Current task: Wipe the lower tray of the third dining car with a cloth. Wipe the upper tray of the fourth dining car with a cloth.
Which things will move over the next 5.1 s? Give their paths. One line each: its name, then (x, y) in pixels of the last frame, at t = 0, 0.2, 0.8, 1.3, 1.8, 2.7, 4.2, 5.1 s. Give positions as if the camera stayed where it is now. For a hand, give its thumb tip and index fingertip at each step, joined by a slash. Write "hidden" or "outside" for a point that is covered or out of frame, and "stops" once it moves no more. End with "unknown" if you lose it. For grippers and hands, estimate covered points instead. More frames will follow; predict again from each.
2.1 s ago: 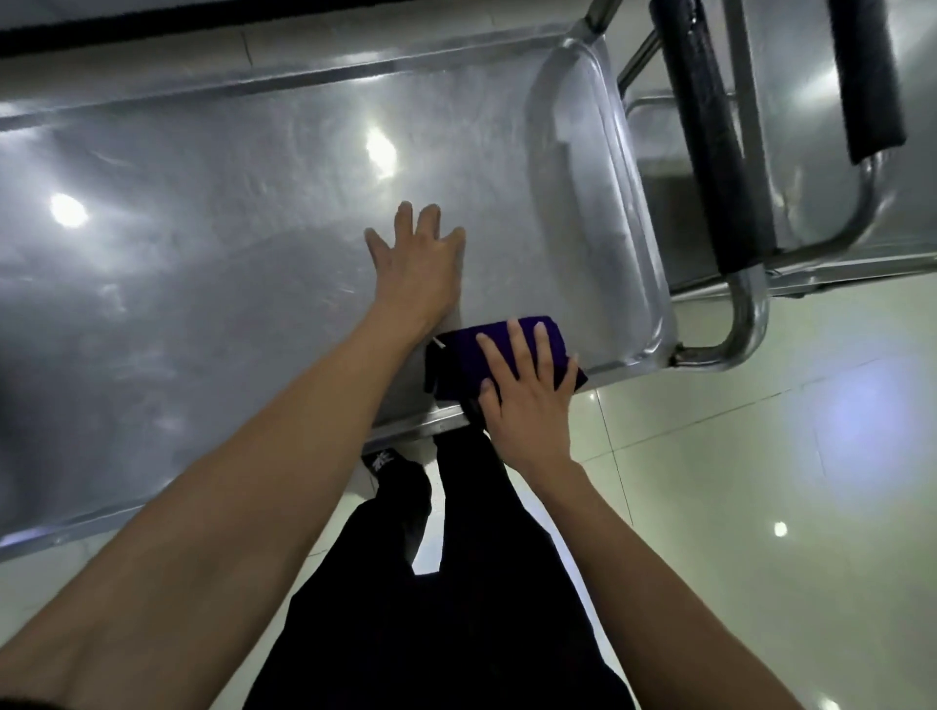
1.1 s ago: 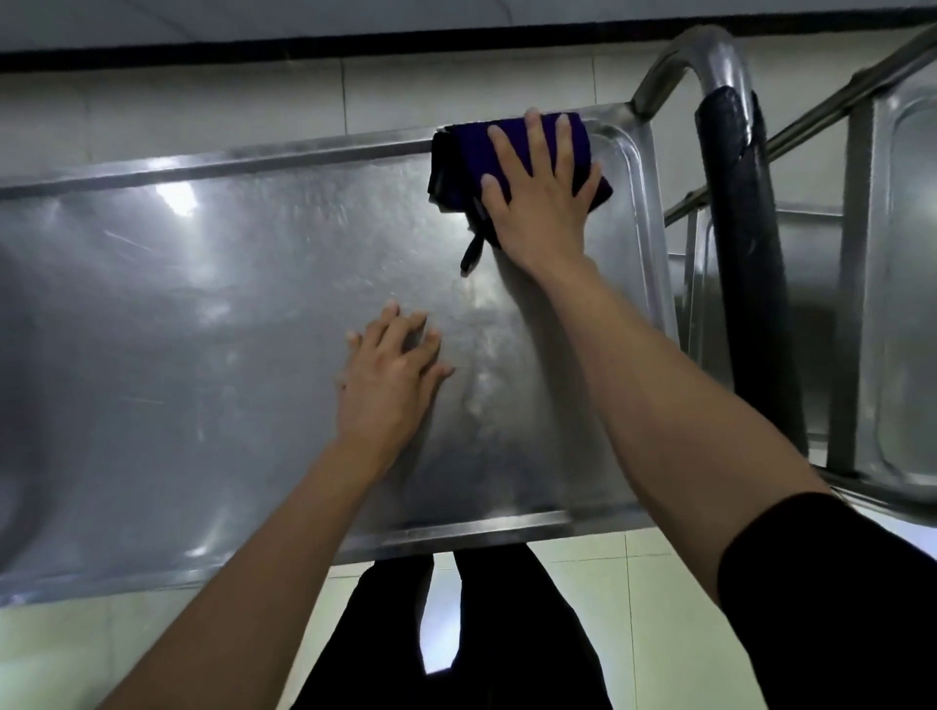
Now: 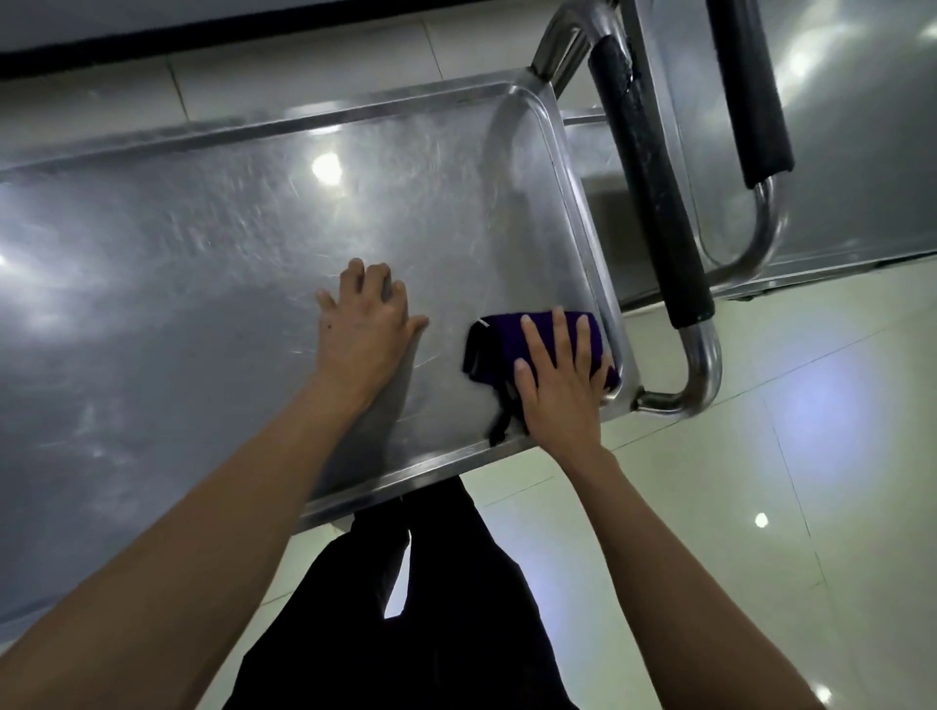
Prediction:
purple cleaning cloth: (537, 353) (538, 263) (496, 93) (520, 314) (505, 371) (368, 627) (234, 493) (239, 468)
left hand: (420, 321)/(388, 296) (424, 316)/(393, 289) (429, 296)/(396, 286) (427, 304)/(403, 279) (374, 406)/(369, 376) outside/(275, 670) (197, 525)/(191, 513) (172, 543)/(158, 532)
right hand: (528, 362)/(536, 321) (527, 269)/(534, 229) (487, 101)/(491, 64) (511, 327)/(519, 285) (458, 391)/(487, 341) (370, 658)/(360, 611) (229, 500)/(221, 482) (218, 487)/(219, 449)

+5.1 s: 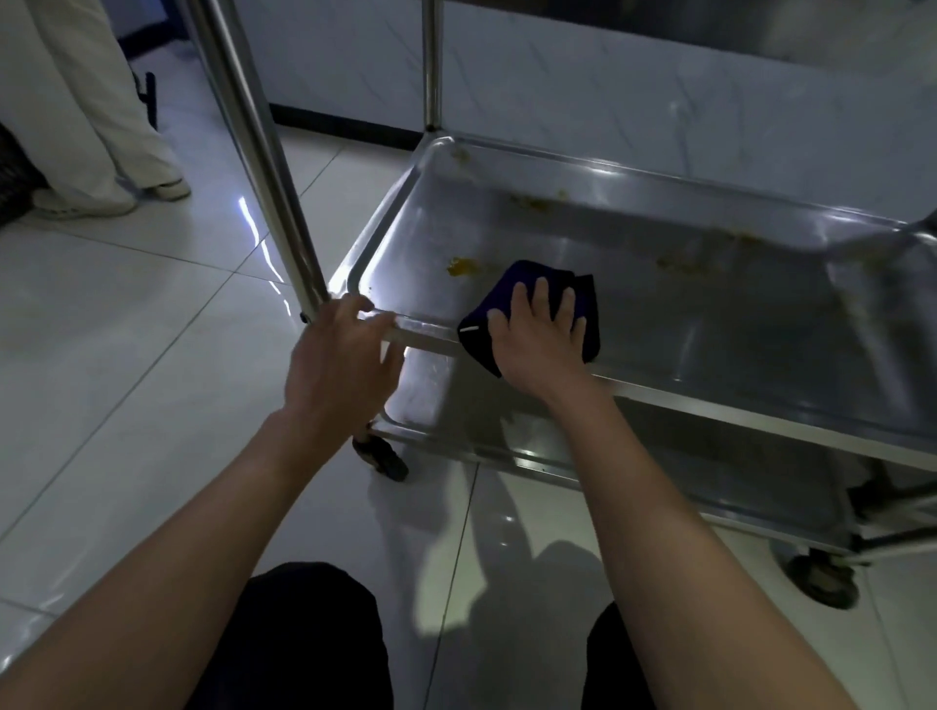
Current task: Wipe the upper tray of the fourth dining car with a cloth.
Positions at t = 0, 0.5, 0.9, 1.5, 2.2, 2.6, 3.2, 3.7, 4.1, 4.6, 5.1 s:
purple cleaning cloth: (530, 316) (477, 285) (407, 263) (510, 288) (749, 359) (773, 369) (630, 325) (465, 263) (489, 267) (656, 306) (749, 328)
left hand: (393, 345)/(392, 322) (367, 346)/(383, 327) (357, 353)/(378, 321) (387, 331)/(382, 330) (537, 343)/(502, 352) (530, 342)/(498, 365) (432, 324)/(422, 346) (423, 325)/(418, 334) (420, 320)/(412, 345) (514, 334)/(500, 342) (509, 324)/(502, 326)
right hand: (499, 313)/(524, 281) (447, 294)/(459, 256) (369, 273)/(373, 238) (482, 301)/(479, 262) (727, 373)/(715, 345) (741, 375)/(744, 331) (597, 330)/(605, 287) (429, 271)/(434, 233) (466, 275)/(465, 238) (633, 309)/(634, 272) (721, 324)/(723, 289)

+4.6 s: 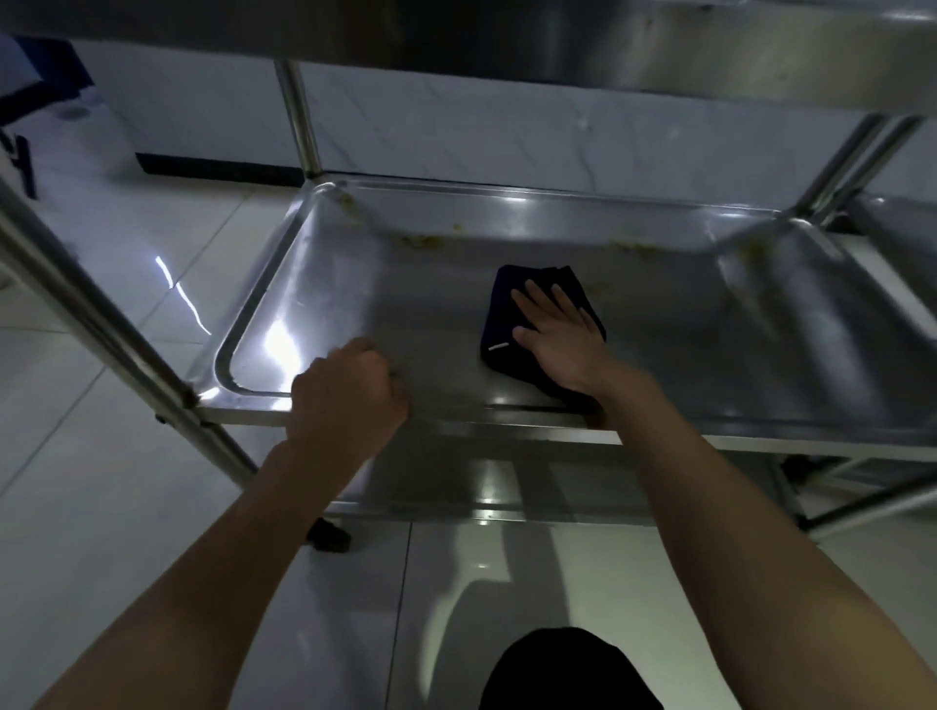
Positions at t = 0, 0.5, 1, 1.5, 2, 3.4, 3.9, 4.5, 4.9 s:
purple cleaning cloth: (540, 322) (633, 331) (518, 310) (293, 277) (335, 281) (555, 373) (554, 372) (663, 379) (802, 380)
left hand: (388, 374)/(377, 384) (382, 364)/(377, 367) (331, 350)/(319, 361) (303, 368)/(300, 342) (272, 367)/(266, 337) (453, 398)/(453, 400) (453, 399)/(447, 399) (581, 397)/(572, 395) (612, 406)/(594, 415)
right hand: (517, 328)/(515, 290) (605, 331)/(604, 296) (482, 314)/(481, 284) (260, 289)/(247, 269) (308, 292)/(294, 267) (533, 385)/(523, 356) (508, 368)/(534, 328) (635, 382)/(637, 339) (776, 379)/(771, 339)

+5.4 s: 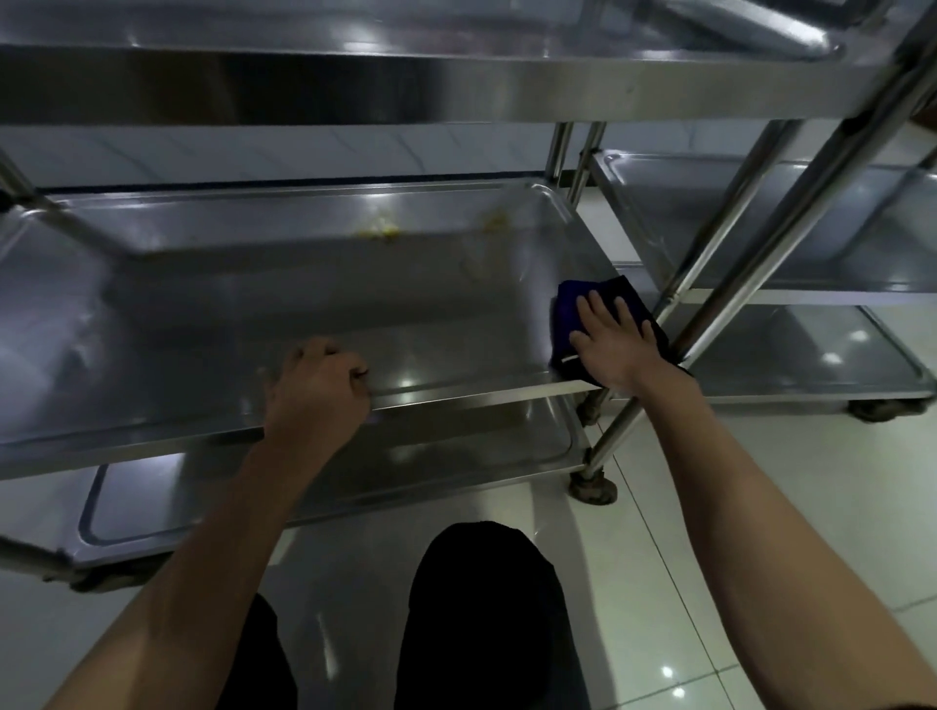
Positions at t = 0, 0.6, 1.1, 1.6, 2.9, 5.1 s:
purple cleaning cloth: (606, 329) (411, 362) (520, 355) (588, 317) (427, 309) (507, 324)
left hand: (350, 382)/(360, 372) (291, 402)/(307, 396) (307, 395)/(318, 385) (330, 382)/(289, 359) (331, 362)/(308, 351) (337, 361)/(310, 336)
right hand: (576, 332)/(582, 297) (372, 377)/(384, 332) (493, 358)/(502, 320) (564, 315)/(573, 284) (401, 310)/(399, 279) (484, 336)/(484, 332)

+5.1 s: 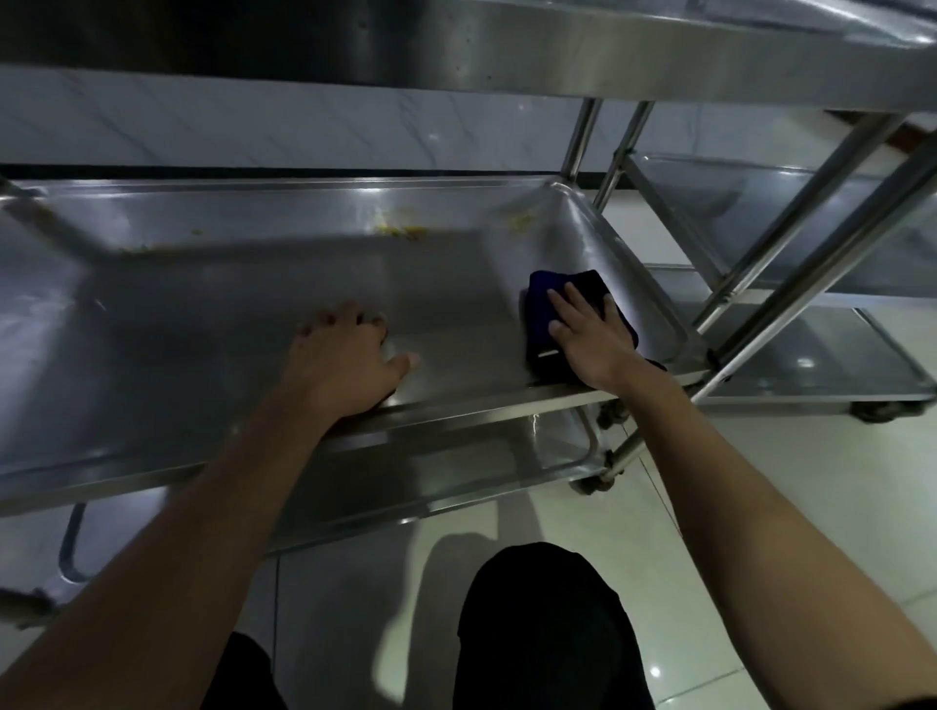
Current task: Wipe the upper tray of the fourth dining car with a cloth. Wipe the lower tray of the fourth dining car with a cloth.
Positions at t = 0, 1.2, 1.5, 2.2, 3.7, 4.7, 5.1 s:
purple cleaning cloth: (577, 321) (486, 416) (277, 502) hidden hidden outside outside
left hand: (419, 354)/(380, 328) (355, 501)/(341, 430) unknown
right hand: (556, 332)/(549, 328) (472, 466)/(461, 409) (222, 673)/(228, 505) unknown

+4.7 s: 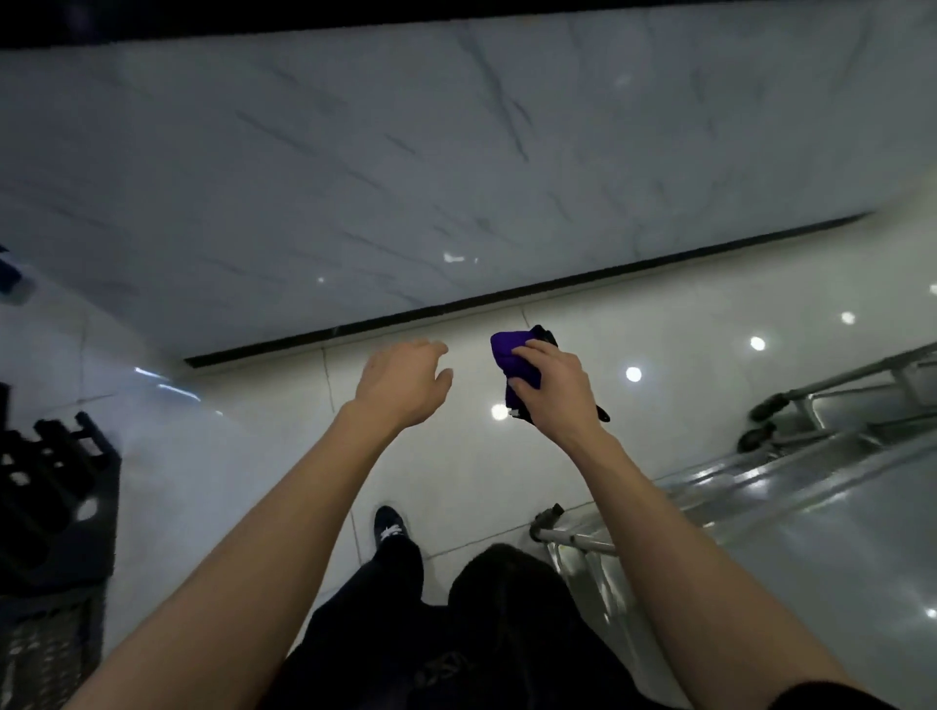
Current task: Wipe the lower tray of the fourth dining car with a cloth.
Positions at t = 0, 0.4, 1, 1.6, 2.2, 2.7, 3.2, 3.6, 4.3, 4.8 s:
purple cleaning cloth: (526, 366) (638, 317) (723, 282) (795, 336) (800, 388) (813, 361) (786, 419) (785, 467) (759, 492) (758, 496)
left hand: (447, 366)/(440, 345) (588, 283)/(588, 269) (688, 227)/(689, 224) (791, 263)/(796, 272) (836, 329)/(838, 344) (877, 328)/(875, 347) (829, 395)/(827, 409) (809, 442)/(811, 458) (793, 450)/(792, 454) (827, 436)/(829, 445)
right hand: (514, 378)/(516, 350) (623, 320)/(637, 302) (711, 279)/(727, 274) (783, 324)/(802, 334) (795, 373)/(809, 393) (811, 348)/(821, 370) (783, 406)/(793, 426) (783, 455)/(794, 476) (769, 482)/(775, 506) (772, 488)/(783, 513)

